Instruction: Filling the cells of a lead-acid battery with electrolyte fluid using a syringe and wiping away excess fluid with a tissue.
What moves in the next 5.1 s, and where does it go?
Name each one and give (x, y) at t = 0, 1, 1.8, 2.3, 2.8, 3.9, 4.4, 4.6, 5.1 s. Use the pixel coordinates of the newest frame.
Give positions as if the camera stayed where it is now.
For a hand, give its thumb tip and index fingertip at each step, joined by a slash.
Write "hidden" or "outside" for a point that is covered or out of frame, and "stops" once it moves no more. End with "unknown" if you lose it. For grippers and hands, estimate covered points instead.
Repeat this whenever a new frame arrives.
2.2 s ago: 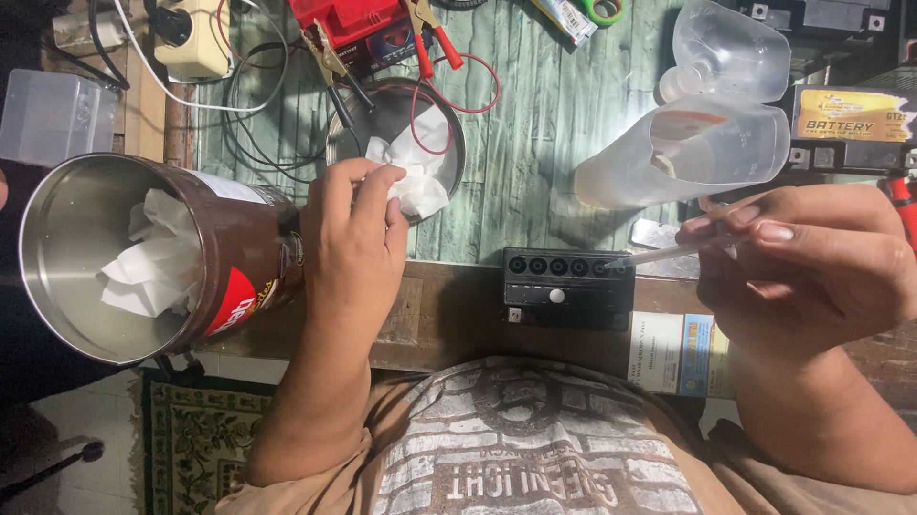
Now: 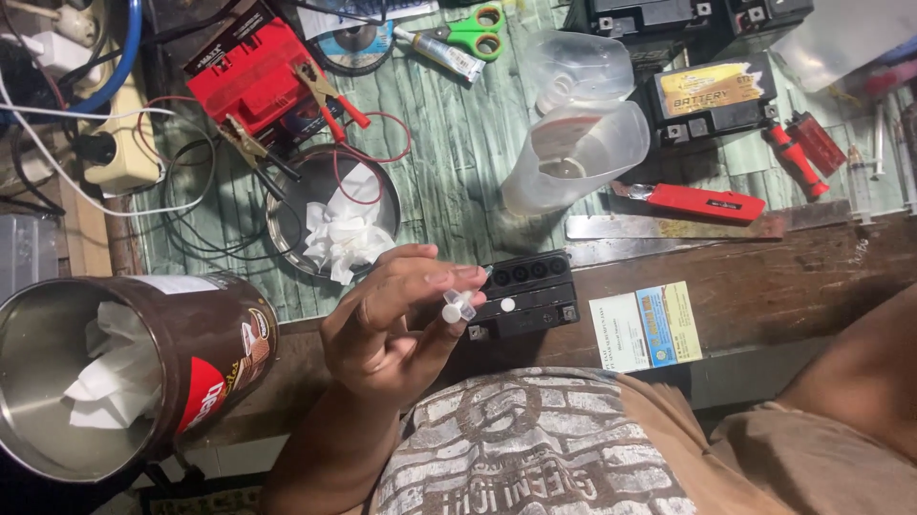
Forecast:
clear plastic syringe: (461, 302) (422, 278) (420, 272) (414, 270) (418, 270) (464, 273) (451, 275) (475, 297) (505, 287)
crumpled white tissue: hidden (500, 289) (504, 302) (615, 320) (593, 288) (580, 225) (610, 224) (585, 234) (466, 237)
left hand: (462, 317)/(441, 286) (445, 284)/(394, 258) (439, 284)/(389, 253) (434, 279)/(385, 254) (436, 279)/(388, 254) (476, 285)/(440, 258) (461, 290)/(424, 253) (477, 306)/(460, 265) (491, 293)/(470, 270)
right hand: (783, 358)/(787, 352) (542, 303)/(529, 288) (569, 304)/(531, 292) (659, 288)/(620, 259) (610, 297)/(586, 268) (633, 254)/(606, 223) (623, 230)/(643, 232) (610, 230)/(628, 238) (502, 279)/(511, 264)

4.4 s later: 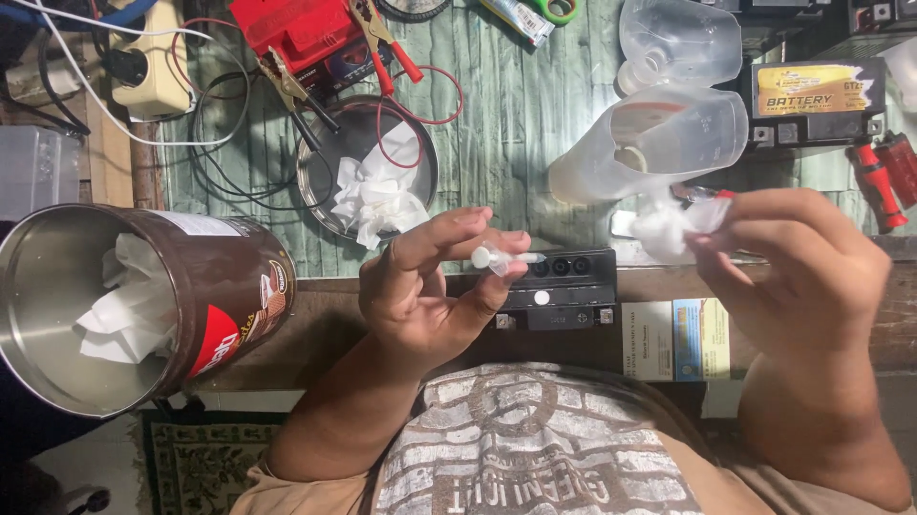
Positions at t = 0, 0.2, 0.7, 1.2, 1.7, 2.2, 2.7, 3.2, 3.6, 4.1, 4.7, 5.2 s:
clear plastic syringe: (502, 259) (529, 288) (556, 279) (582, 292) (690, 303) (701, 292) (753, 290) (672, 255) (642, 253) (621, 255) (580, 268) (578, 277)
crumpled white tissue: (378, 189) (378, 189) (378, 189) (378, 189) (378, 189) outside (111, 324) hidden hidden hidden hidden hidden
crumpled white tissue: (671, 225) (647, 233) (524, 219) (525, 227) (378, 204) (53, 331) (104, 284) hidden hidden hidden hidden hidden
left hand: (509, 277)/(476, 231) (528, 298)/(518, 250) (544, 285)/(532, 259) (553, 305)/(537, 280) (382, 223)/(368, 183) (93, 344)/(25, 333) (31, 342)/outside (440, 288)/(446, 262) (528, 217)/(539, 203) (511, 199)/(520, 191) (513, 206)/(523, 198) (554, 265)/(567, 244)
right hand: (687, 233)/(712, 239) (682, 232)/(702, 245) (554, 270)/(567, 256) (572, 274)/(572, 256) (635, 270)/(664, 271) (649, 262)/(681, 262) (680, 262)/(713, 257) (639, 268)/(755, 247) (613, 271)/(710, 246) (598, 273)/(671, 256) (594, 292)/(606, 271) (581, 289)/(588, 271)

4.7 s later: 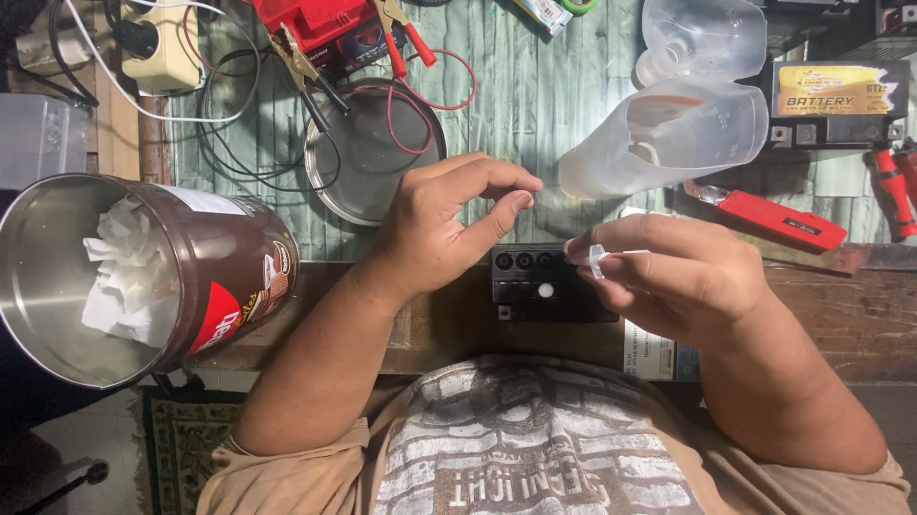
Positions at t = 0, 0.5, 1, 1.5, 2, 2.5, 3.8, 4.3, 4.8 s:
left hand: (525, 195)/(535, 188) (563, 257)/(578, 235) (578, 280)/(592, 260) (579, 274)/(580, 259) (572, 282)/(587, 264) (566, 278)/(585, 263) (566, 279)/(579, 263) (566, 278)/(583, 257) (567, 280)/(585, 250)
right hand: (603, 285)/(617, 263) (589, 282)/(598, 263) (597, 283)/(609, 267) (595, 278)/(593, 270) (606, 305)/(596, 288) (601, 296)/(599, 281) (597, 301)/(596, 274) (602, 305)/(587, 284) (603, 311)/(589, 294)

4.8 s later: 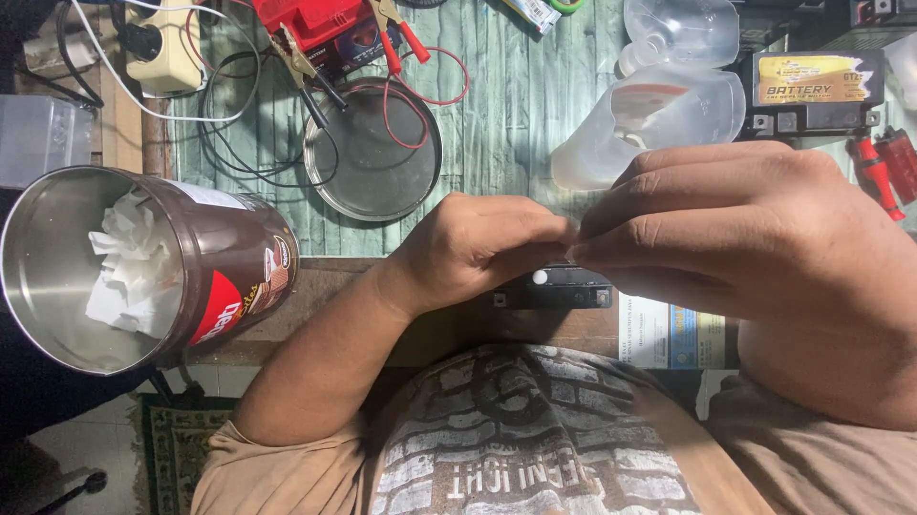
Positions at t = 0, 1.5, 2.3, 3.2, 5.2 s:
right hand: (588, 277)/(576, 262) (595, 265)/(603, 267) (602, 253)/(606, 253) (607, 274)/(607, 267) (612, 314)/(602, 231)

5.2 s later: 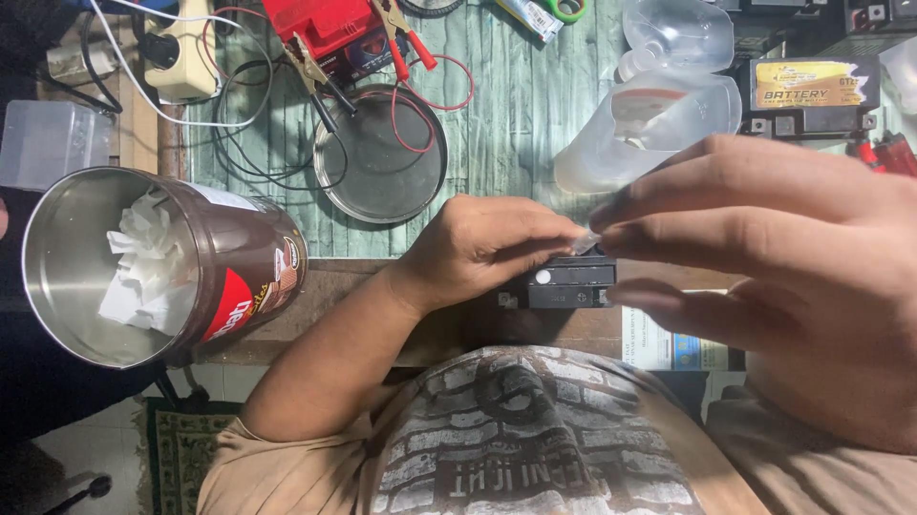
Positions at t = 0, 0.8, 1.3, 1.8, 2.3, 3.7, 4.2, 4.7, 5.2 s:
clear plastic syringe: (583, 243) (593, 238) (808, 86) (784, 35) (771, 32) (754, 40) (746, 43) (749, 34) (743, 36)
left hand: (563, 259)/(580, 233) (552, 241)/(560, 216) (484, 172)/(523, 183) (501, 167)/(525, 184) (526, 175)/(536, 185) (701, 83)/(719, 59) (704, 79)/(726, 55) (709, 75)/(728, 46) (712, 71)/(725, 41)
right hand: (610, 305)/(599, 225) (576, 247)/(640, 208) (801, 65)/(889, 3) (777, 18)/outside (737, 47)/outside outside outside (801, 12)/outside (765, 9)/outside

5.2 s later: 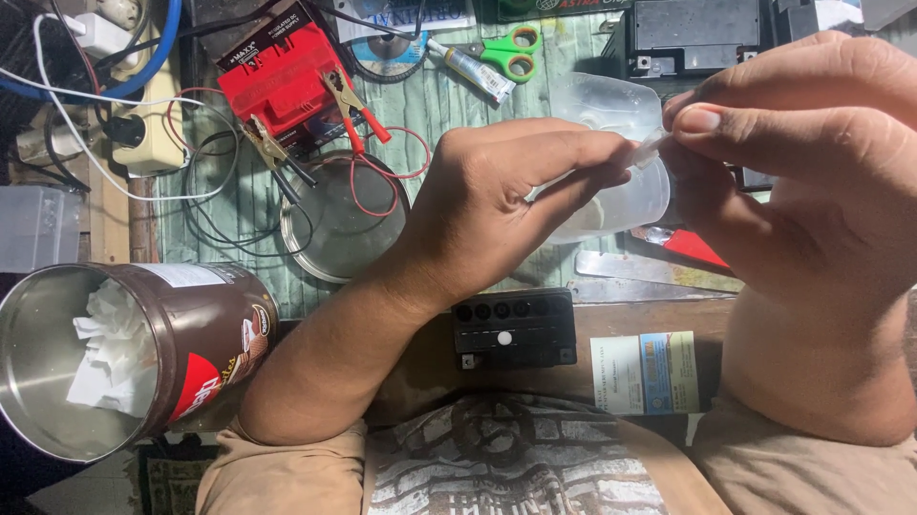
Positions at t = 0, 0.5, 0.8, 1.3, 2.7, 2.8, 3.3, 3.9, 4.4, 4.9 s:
clear plastic syringe: (646, 149) (636, 151) (647, 162) (655, 355) (530, 323) stops
left hand: (622, 179)/(631, 153) (615, 173)/(627, 159) (618, 188)/(635, 162) (586, 368)/(603, 339) (519, 324)/(523, 315) (517, 321)/(523, 314) (514, 323)/(521, 314) (512, 327)/(523, 309) stops
right hand: (666, 121)/(694, 122) (651, 125)/(666, 130) (658, 147)/(691, 146) (689, 341)/(734, 355) (546, 321)/(551, 319) (541, 323)/(551, 320) (525, 344)/(542, 335) (523, 351)/(536, 336) (523, 351)/(538, 335) (530, 352)/(547, 334)

